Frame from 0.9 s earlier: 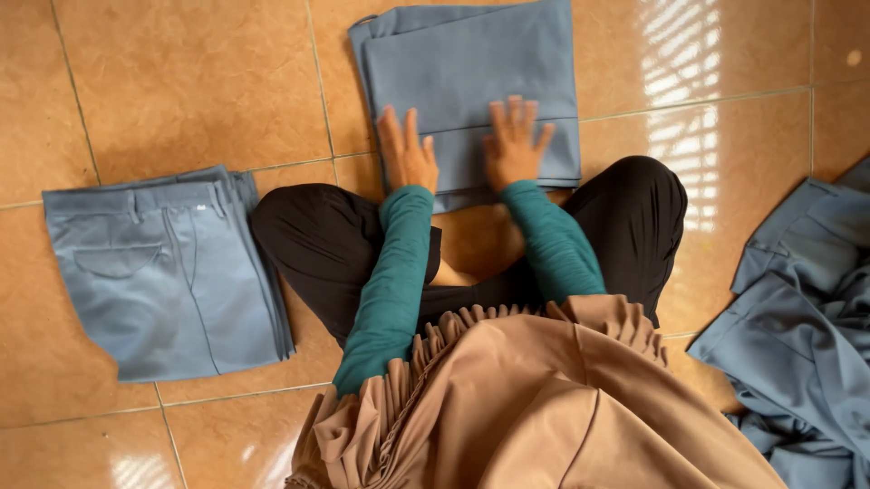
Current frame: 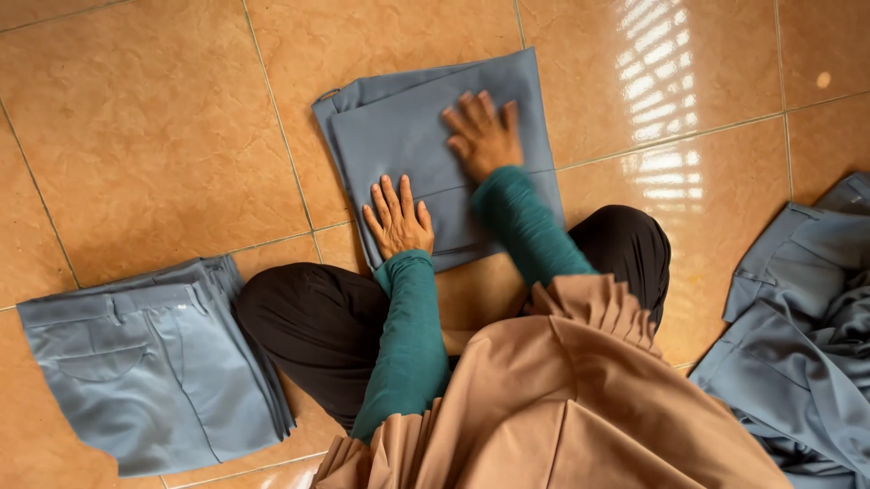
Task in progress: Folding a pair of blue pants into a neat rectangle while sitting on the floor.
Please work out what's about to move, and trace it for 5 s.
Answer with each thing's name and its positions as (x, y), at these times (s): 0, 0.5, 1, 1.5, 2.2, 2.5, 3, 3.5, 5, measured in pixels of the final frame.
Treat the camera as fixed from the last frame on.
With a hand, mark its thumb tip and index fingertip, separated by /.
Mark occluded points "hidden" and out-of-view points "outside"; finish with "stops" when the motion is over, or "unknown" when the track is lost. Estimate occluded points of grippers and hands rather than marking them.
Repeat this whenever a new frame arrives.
folded blue pants: (438, 152) (424, 140) (418, 138) (418, 138) (418, 138) (432, 153) (361, 174) (441, 118) (451, 137)
left hand: (421, 203)/(403, 176) (412, 194)/(393, 169) (407, 191)/(387, 168) (404, 193)/(383, 170) (378, 213)/(329, 202) (394, 218)/(370, 211) (393, 213)/(348, 183) (423, 224)/(442, 251) (361, 200)/(358, 198)
right hand: (449, 137)/(448, 106) (432, 156)/(438, 123) (493, 171)/(514, 142) (498, 186)/(509, 160) (507, 192)/(520, 162) (525, 225)/(514, 177) (473, 226)/(470, 226) (487, 224)/(504, 189) (528, 234)/(533, 226)

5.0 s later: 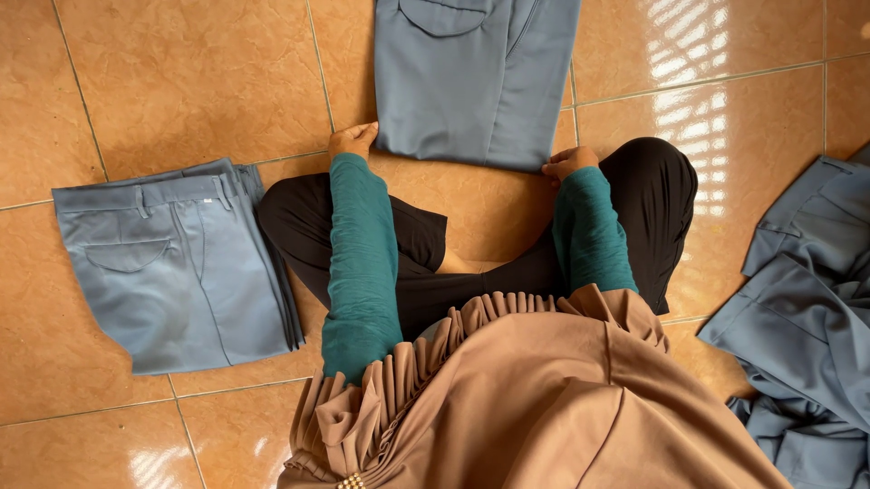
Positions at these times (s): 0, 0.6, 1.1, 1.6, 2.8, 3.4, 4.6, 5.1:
folded blue pants: (473, 65) (471, 67) (471, 73) (475, 58) (468, 61) (166, 246) (182, 276) (182, 276)
left hand: (379, 125)/(376, 125) (368, 129)/(368, 126) (368, 119)/(364, 135) (493, 123)/(488, 88) (396, 53)/(371, 49) (65, 246)/(56, 266) (207, 216)/(169, 215) (215, 214)/(175, 213)
right hand: (543, 169)/(549, 163) (546, 170)/(549, 165) (553, 179)/(554, 172) (500, 109)/(520, 77) (507, 70)/(524, 48) (200, 251)/(202, 200) (209, 209)/(182, 184) (217, 208)/(191, 182)

